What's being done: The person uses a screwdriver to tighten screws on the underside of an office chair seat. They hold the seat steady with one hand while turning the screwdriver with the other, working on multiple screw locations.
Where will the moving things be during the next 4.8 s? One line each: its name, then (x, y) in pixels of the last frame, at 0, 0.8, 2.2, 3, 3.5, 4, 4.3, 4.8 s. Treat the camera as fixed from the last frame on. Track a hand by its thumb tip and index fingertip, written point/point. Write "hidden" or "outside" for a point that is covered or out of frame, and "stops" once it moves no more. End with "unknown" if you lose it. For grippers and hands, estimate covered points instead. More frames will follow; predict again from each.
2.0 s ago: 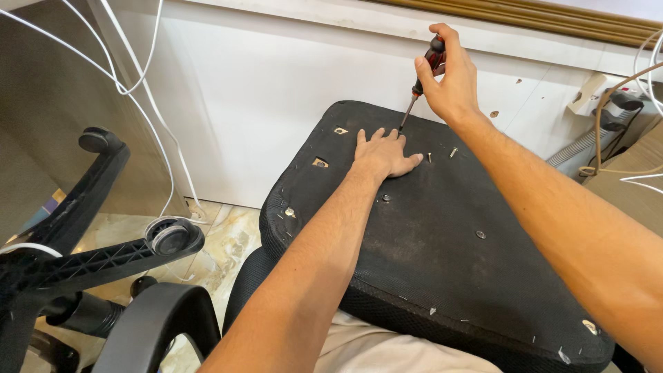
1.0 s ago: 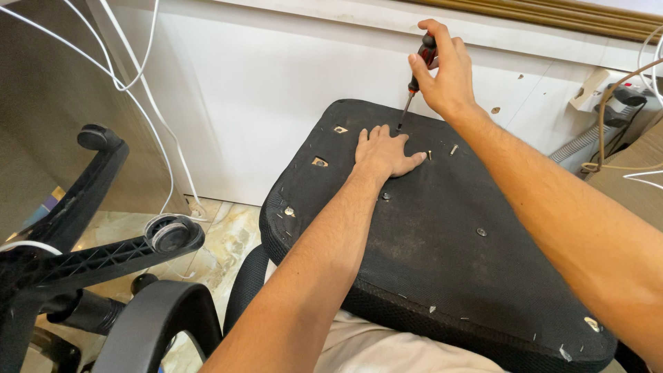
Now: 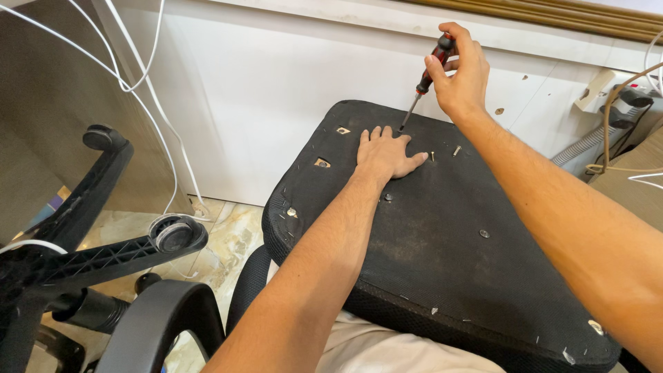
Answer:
red and black screwdriver: (426, 80) (425, 82) (427, 80) (421, 79) (415, 67) (384, 81) (395, 82) (394, 81)
left hand: (426, 157)/(408, 138) (425, 158)/(407, 139) (425, 157)/(409, 138) (419, 150)/(405, 130) (424, 74)/(415, 55) (398, 76)/(386, 70) (410, 83)/(394, 75) (408, 78)/(395, 73)
right hand: (431, 56)/(441, 23) (438, 59)/(442, 28) (440, 59)/(439, 27) (422, 67)/(434, 28) (434, 57)/(445, 30) (469, 122)/(464, 125) (467, 127)/(460, 129) (465, 129)/(458, 130)

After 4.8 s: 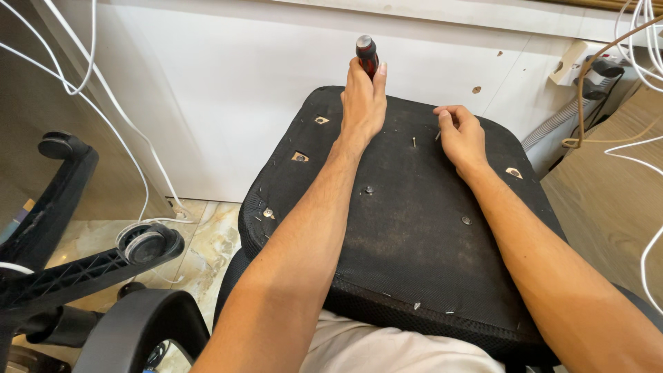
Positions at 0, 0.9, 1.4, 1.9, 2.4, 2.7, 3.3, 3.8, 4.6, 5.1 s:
left hand: (384, 62)/(370, 58) (372, 63)/(362, 64) (381, 67)/(371, 60) (377, 64)/(363, 60) (380, 67)/(359, 47) (386, 70)/(373, 62) (389, 74)/(378, 60) (395, 69)/(380, 73) (381, 68)/(368, 62) (385, 76)/(369, 75)
right hand: (444, 113)/(438, 113) (412, 141)/(430, 105) (413, 136)/(431, 104) (434, 120)/(443, 108) stops

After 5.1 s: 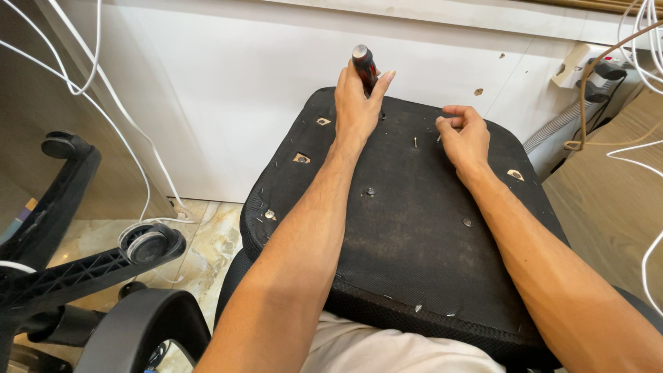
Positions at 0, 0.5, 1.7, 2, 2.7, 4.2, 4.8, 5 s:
red and black screwdriver: (369, 76) (384, 74) (367, 76) (363, 70) (364, 76) (369, 68) (368, 67) (366, 75)
left hand: (388, 77)/(373, 76) (394, 74)/(375, 52) (389, 71)/(359, 62) (372, 60)/(360, 62) (381, 66)/(358, 48) (387, 59)/(376, 60) (382, 54)/(370, 54) (384, 57)/(372, 54)
right hand: (441, 121)/(447, 112) (439, 123)/(448, 113) (437, 125)/(447, 114) (431, 130)/(447, 110) (444, 129)/(464, 113) (441, 129)/(451, 117) stops

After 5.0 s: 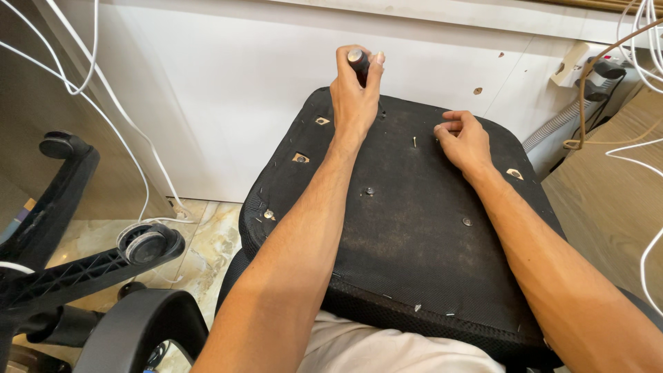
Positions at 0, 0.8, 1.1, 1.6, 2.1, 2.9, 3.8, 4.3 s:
red and black screwdriver: (363, 75) (351, 76) (349, 80) (368, 68) (422, 93) (416, 78) (417, 81) (413, 74)
left hand: (380, 56)/(368, 54) (360, 55)/(341, 52) (355, 66)/(338, 57) (386, 65)/(364, 36) (415, 126)/(385, 69) (395, 136)/(376, 101) stops
right hand: (439, 130)/(448, 118) (438, 131)/(447, 119) (439, 131)/(447, 119) (436, 98)/(452, 79) (416, 86)/(430, 65) (425, 57)/(451, 22) (423, 59)/(450, 25) (431, 56)/(442, 15)

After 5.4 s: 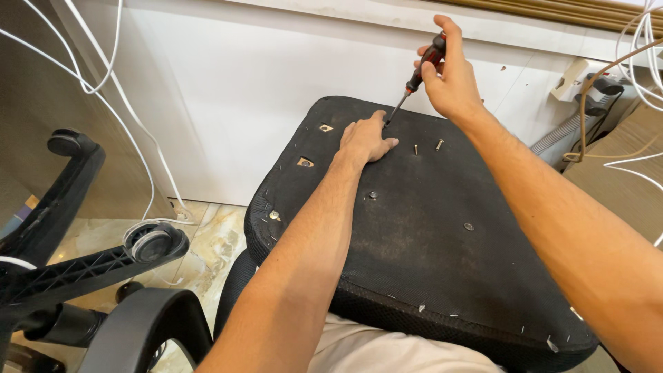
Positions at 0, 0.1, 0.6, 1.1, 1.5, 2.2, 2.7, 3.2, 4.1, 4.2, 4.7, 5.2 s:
left hand: (396, 142)/(383, 113) (396, 142)/(382, 112) (396, 142)/(383, 112) (399, 138)/(369, 120) (397, 139)/(379, 123) (394, 138)/(377, 124) unknown
right hand: (430, 63)/(438, 19) (421, 66)/(433, 27) (434, 61)/(449, 26) (432, 58)/(442, 22) (421, 60)/(431, 28) (415, 59)/(426, 22) (431, 62)/(445, 26) (424, 63)/(433, 18) (424, 55)/(432, 23) (426, 60)/(431, 19) (413, 55)/(425, 22) (422, 55)/(433, 17)

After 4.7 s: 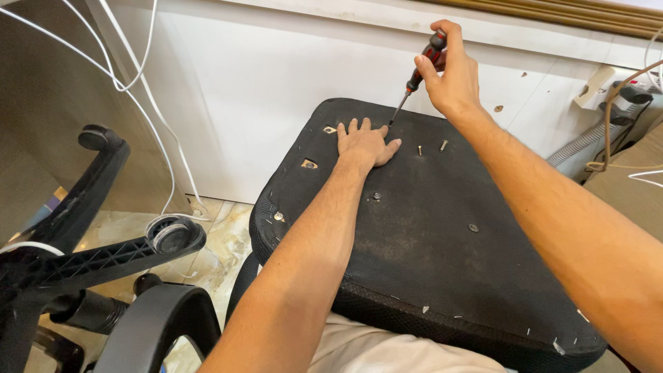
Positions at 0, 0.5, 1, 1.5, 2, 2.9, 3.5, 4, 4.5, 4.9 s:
right hand: (424, 60)/(436, 28) (432, 60)/(444, 22) (422, 63)/(428, 33) (429, 63)/(443, 25) (431, 66)/(443, 32) (433, 69)/(445, 31) (439, 68)/(451, 32) (432, 70)/(444, 34) (430, 71)/(447, 27) (423, 66)/(432, 36)

